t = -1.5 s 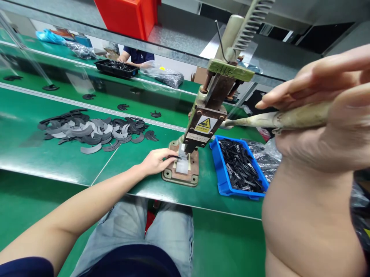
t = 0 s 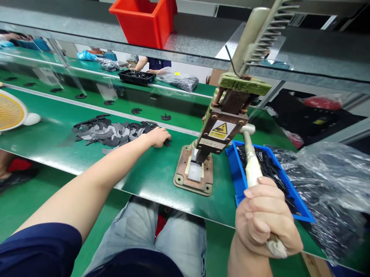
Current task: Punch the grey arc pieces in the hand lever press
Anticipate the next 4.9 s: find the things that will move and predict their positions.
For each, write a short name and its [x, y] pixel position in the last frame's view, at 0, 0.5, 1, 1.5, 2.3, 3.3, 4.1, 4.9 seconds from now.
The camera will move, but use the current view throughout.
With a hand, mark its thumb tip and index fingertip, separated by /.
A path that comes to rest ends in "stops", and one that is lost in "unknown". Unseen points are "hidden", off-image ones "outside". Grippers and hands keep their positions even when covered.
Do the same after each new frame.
cream metal press lever: [253, 171] [254, 172] [255, 171] [255, 172] [254, 169] [253, 170] [251, 172] [264, 164]
grey arc piece: [167, 143] [168, 147] [179, 155] [189, 164] [193, 159] [195, 157] stops
grey arc piece: hidden hidden hidden [162, 145] [162, 145] [172, 154] [185, 163] [188, 164]
left hand: [161, 143]/[170, 141] [164, 148]/[168, 145] [183, 156]/[177, 153] [199, 163]/[191, 158] [197, 155]/[193, 155] [171, 154]/[174, 152] [192, 160]/[186, 158] [192, 161]/[189, 161]
right hand: [257, 218]/[248, 221] [260, 218]/[249, 222] [256, 217]/[249, 222] [258, 218]/[249, 222] [257, 217]/[251, 223] [256, 217]/[251, 222] [254, 214]/[254, 222] [315, 205]/[302, 196]

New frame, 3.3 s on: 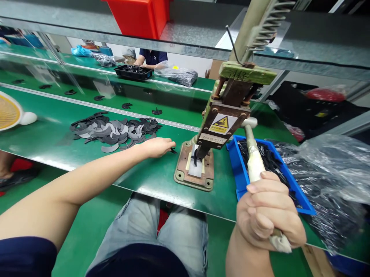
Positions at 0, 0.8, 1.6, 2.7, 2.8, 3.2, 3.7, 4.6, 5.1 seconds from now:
cream metal press lever: [256, 165] [254, 166] [269, 158] [342, 115] stops
black plastic clip: [195, 159] [195, 159] [195, 158] [180, 193] [180, 196] [174, 195] [173, 196] [173, 131] [173, 112]
grey arc piece: [196, 153] [196, 153] [194, 151] [186, 188] [186, 190] [180, 191] [176, 184] [174, 132] [173, 115]
grey arc piece: [172, 150] [184, 159] [185, 160] [158, 194] [158, 197] [156, 195] [162, 198] [171, 132] [173, 114]
left hand: [171, 151]/[174, 149] [192, 156]/[187, 154] [192, 157]/[189, 156] [188, 186]/[180, 186] [189, 187]/[182, 187] [184, 182]/[177, 178] [184, 183]/[173, 187] [179, 117]/[179, 115] [174, 145]/[175, 144]
right hand: [259, 212]/[254, 217] [257, 209]/[257, 217] [326, 200]/[311, 191] [186, 186]/[190, 187] [187, 187]/[191, 188] [188, 193]/[189, 188] [188, 193]/[187, 190] [226, 190]/[226, 186] [236, 196]/[230, 192]

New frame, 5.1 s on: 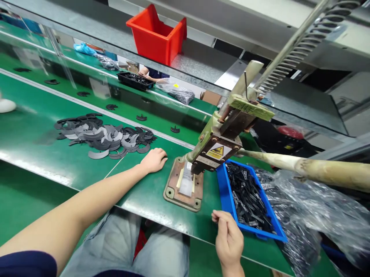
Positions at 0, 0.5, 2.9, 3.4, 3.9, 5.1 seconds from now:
cream metal press lever: [301, 166] [301, 166] [320, 178] [241, 188] [243, 188] hidden
left hand: [167, 159]/[167, 157] [165, 165]/[164, 163] [182, 176]/[186, 177] [182, 172]/[185, 173] [153, 129]/[151, 126] [150, 139]/[153, 134]
right hand: [222, 218]/[216, 213] [243, 202]/[247, 195] [358, 193]/[311, 197] [243, 233]/[231, 237] [244, 232]/[233, 237] unknown

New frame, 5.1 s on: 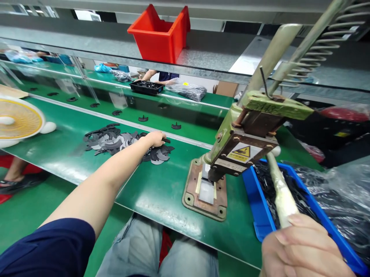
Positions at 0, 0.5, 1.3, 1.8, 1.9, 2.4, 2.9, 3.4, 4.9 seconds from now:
cream metal press lever: hidden [291, 209] [294, 213] [295, 213] [296, 210] [294, 212] [292, 209] [291, 209] [277, 206]
grey arc piece: [166, 140] [171, 141] [199, 178] [198, 176] [198, 176] [201, 176] [201, 176] [204, 171] [204, 171]
left hand: [164, 144]/[166, 138] [170, 142]/[166, 145] [209, 177]/[199, 176] [208, 180]/[200, 179] [207, 180]/[202, 180] [209, 179]/[203, 179] [207, 173]/[204, 177] [180, 150]/[180, 151] [198, 175]/[191, 176]

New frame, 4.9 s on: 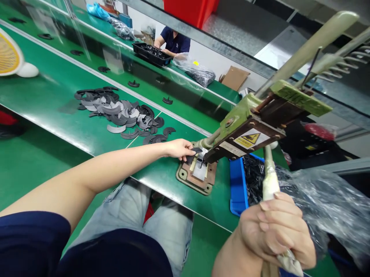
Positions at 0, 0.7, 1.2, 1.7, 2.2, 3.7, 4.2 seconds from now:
cream metal press lever: [271, 185] [271, 184] [270, 183] [361, 160] [315, 153] stops
black plastic clip: [202, 162] [202, 162] [202, 162] [200, 162] [197, 189] [194, 200] [194, 199]
grey arc piece: [202, 155] [202, 155] [202, 155] [203, 155] [199, 180] [197, 185] [195, 185]
grey arc piece: [196, 151] [195, 159] [195, 159] [192, 160] [185, 187] [188, 200] [188, 201]
left hand: [198, 155]/[191, 155] [200, 159]/[194, 155] [200, 161]/[196, 159] [200, 159]/[191, 157] [196, 187]/[185, 182] [198, 196]/[178, 195] [198, 197]/[179, 195]
right hand: [282, 238]/[268, 237] [282, 239]/[272, 238] [279, 240]/[275, 241] [367, 182]/outside [190, 184]/[192, 184] [193, 203]/[194, 198] [193, 204]/[195, 197]

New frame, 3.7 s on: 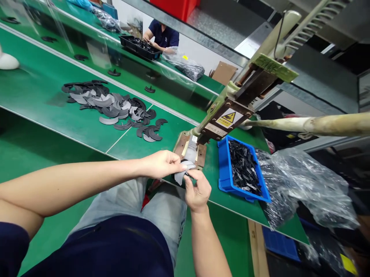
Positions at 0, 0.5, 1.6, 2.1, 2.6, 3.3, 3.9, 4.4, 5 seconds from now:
black plastic clip: [186, 175] [186, 175] [182, 172] [183, 196] [174, 197] [176, 201] [180, 206] [188, 207] [191, 200]
grey arc piece: [188, 165] [188, 166] [179, 172] [179, 186] [171, 197] [174, 199] [176, 204] [186, 205] [190, 199]
grey arc piece: [180, 175] [180, 176] [176, 175] [174, 196] [168, 200] [170, 201] [171, 206] [182, 205] [187, 202]
left hand: [188, 168]/[172, 170] [189, 169]/[172, 171] [186, 166]/[169, 172] [181, 190]/[164, 197] [172, 190]/[160, 204] [170, 206]/[177, 201] [170, 213]/[180, 199] [178, 201]/[186, 203] [188, 205]/[187, 200]
right hand: [185, 178]/[186, 173] [186, 179]/[187, 173] [184, 174]/[182, 174] [178, 197]/[178, 192] [181, 194]/[174, 197] [184, 196]/[177, 203] [186, 205]/[181, 203] [186, 214]/[188, 205] [196, 202]/[195, 199]

